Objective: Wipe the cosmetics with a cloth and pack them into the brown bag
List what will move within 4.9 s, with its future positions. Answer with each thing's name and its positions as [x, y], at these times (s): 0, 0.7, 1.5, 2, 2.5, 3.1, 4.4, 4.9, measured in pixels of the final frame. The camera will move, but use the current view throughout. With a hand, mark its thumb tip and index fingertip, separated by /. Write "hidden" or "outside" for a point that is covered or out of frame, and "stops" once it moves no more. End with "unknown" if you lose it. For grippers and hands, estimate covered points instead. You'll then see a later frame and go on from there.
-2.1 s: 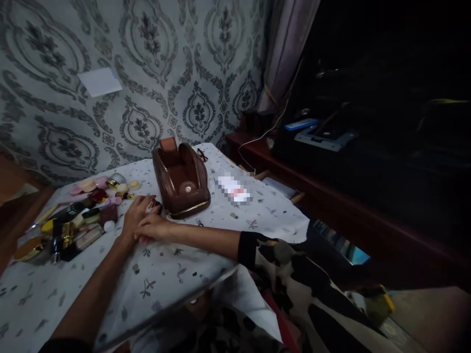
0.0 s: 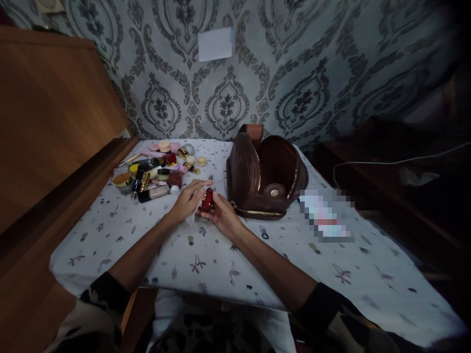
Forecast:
red cosmetic jar with rose-gold lid: [208, 201] [205, 199] [199, 203] [207, 196] [214, 195] [216, 190] [210, 202] [203, 205]
white wiping cloth: [195, 209] [193, 200] [186, 206] [191, 207] [209, 184] [196, 195] [200, 202] [195, 207]
left hand: [204, 188]/[215, 184] [202, 186]/[209, 184] [201, 183]/[194, 194] [200, 180]/[203, 192] [206, 193]/[216, 186] [197, 186]/[195, 168] [209, 196]/[214, 189] [204, 185]/[199, 196]
right hand: [211, 191]/[207, 194] [205, 200]/[211, 192] [196, 215]/[203, 194] [201, 205]/[212, 189] [215, 192]/[217, 192] [226, 186]/[210, 191] [213, 191]/[207, 201] [205, 202]/[205, 203]

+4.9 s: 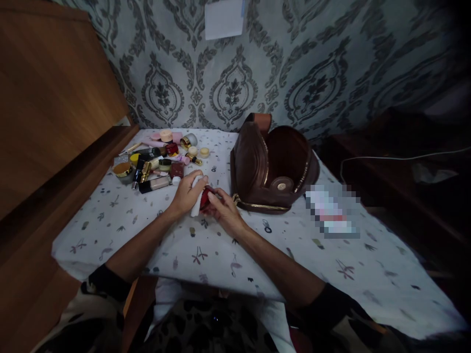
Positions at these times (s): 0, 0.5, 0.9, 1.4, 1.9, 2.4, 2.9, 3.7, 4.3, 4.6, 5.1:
white wiping cloth: [197, 199] [190, 196] [189, 192] [198, 194] [191, 189] [199, 199] [199, 187] stops
left hand: [208, 176]/[202, 188] [196, 166]/[196, 186] [193, 161]/[202, 178] [203, 171]/[209, 176] [197, 168]/[194, 178] [204, 172]/[205, 185] [208, 174]/[203, 187] [209, 175]/[206, 185] [214, 183]/[208, 191] [209, 181]/[201, 189] [211, 181]/[205, 189]
right hand: [209, 194]/[208, 195] [210, 194]/[202, 198] [212, 187]/[200, 194] [203, 199]/[215, 182] [202, 199]/[209, 188] [204, 197]/[206, 191] [199, 205]/[207, 195] [198, 208]/[209, 199] [201, 208]/[206, 199] [200, 213]/[203, 197] [200, 209]/[205, 194]

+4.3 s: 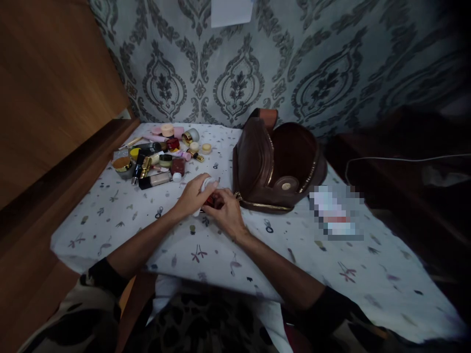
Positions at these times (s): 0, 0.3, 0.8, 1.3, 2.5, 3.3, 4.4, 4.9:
red cosmetic jar with rose-gold lid: [212, 199] [205, 202] [208, 199] [200, 201] [216, 198] [198, 198] [199, 197] [199, 193]
white wiping cloth: [207, 183] [201, 184] [203, 184] [197, 177] [211, 188] [191, 182] stops
left hand: [216, 181]/[209, 188] [211, 179]/[202, 186] [213, 178]/[207, 186] [207, 173]/[201, 183] [214, 190]/[212, 187] [207, 173]/[200, 181] unknown
right hand: [202, 206]/[208, 196] [201, 210]/[204, 194] [201, 206]/[206, 191] [201, 210]/[201, 194] [202, 204]/[210, 188] [201, 211]/[203, 181] [198, 205]/[203, 185] [203, 195]/[207, 197]

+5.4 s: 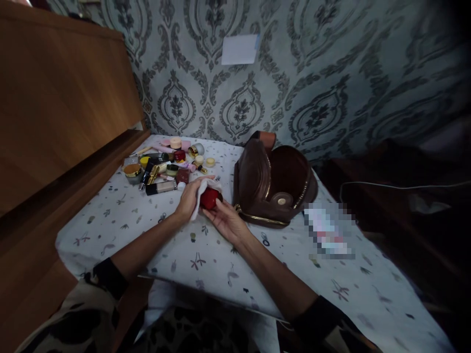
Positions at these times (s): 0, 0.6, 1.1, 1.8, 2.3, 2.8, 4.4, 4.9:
red cosmetic jar with rose-gold lid: [210, 199] [223, 199] [219, 195] [220, 198] [219, 199] [225, 205] hidden hidden
white wiping cloth: [203, 195] [209, 202] [205, 205] [201, 208] [201, 209] [222, 203] [214, 197] [216, 197]
right hand: [216, 200]/[214, 195] [217, 199]/[220, 193] [214, 202]/[224, 189] [209, 204]/[220, 189] [209, 207]/[219, 188] [210, 207]/[217, 195] unknown

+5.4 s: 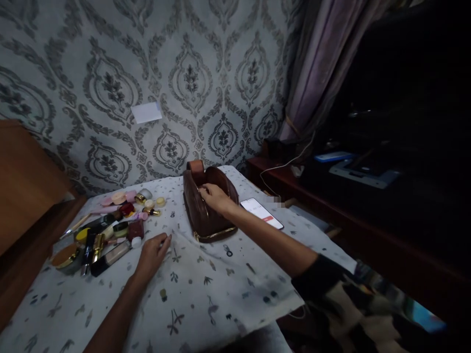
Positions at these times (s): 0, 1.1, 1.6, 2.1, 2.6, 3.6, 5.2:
frosted jar with gold lid: [144, 195] [144, 195] [144, 195] [144, 195] [144, 195] [167, 236] [157, 246]
left hand: [171, 237]/[164, 250] [170, 235]/[163, 248] [167, 242]/[171, 244] [148, 203]/[148, 206] [147, 198]/[140, 196] [169, 245]/[164, 230] unknown
right hand: [198, 191]/[199, 188] [207, 244]/[198, 227] [159, 244]/[152, 240] [166, 236]/[163, 235] [165, 235]/[160, 240] unknown

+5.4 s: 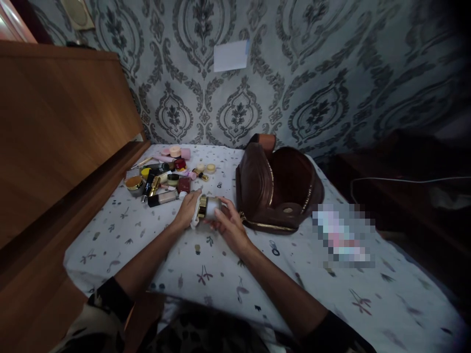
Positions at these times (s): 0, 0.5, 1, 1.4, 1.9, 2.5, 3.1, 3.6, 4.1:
white wiping cloth: [195, 213] [204, 212] [208, 211] [207, 206] [198, 199] [216, 205] [210, 201] [206, 212] [212, 217]
frosted jar with gold lid: [209, 208] [215, 205] [219, 210] [220, 206] [218, 207] [223, 212] [221, 208] [221, 205] [228, 205]
left hand: [204, 189]/[203, 202] [209, 193]/[212, 199] [225, 224]/[218, 196] [221, 213]/[212, 193] [199, 198]/[196, 182] [204, 194]/[216, 204] [216, 204]/[215, 202] [215, 199]/[214, 190] [215, 201]/[222, 188]
right hand: [216, 209]/[216, 199] [216, 207]/[221, 197] [225, 198]/[217, 208] [231, 195]/[215, 210] [229, 196]/[215, 208] [227, 199]/[221, 202] [219, 208]/[221, 202] [216, 209]/[226, 198] [222, 205]/[230, 197]

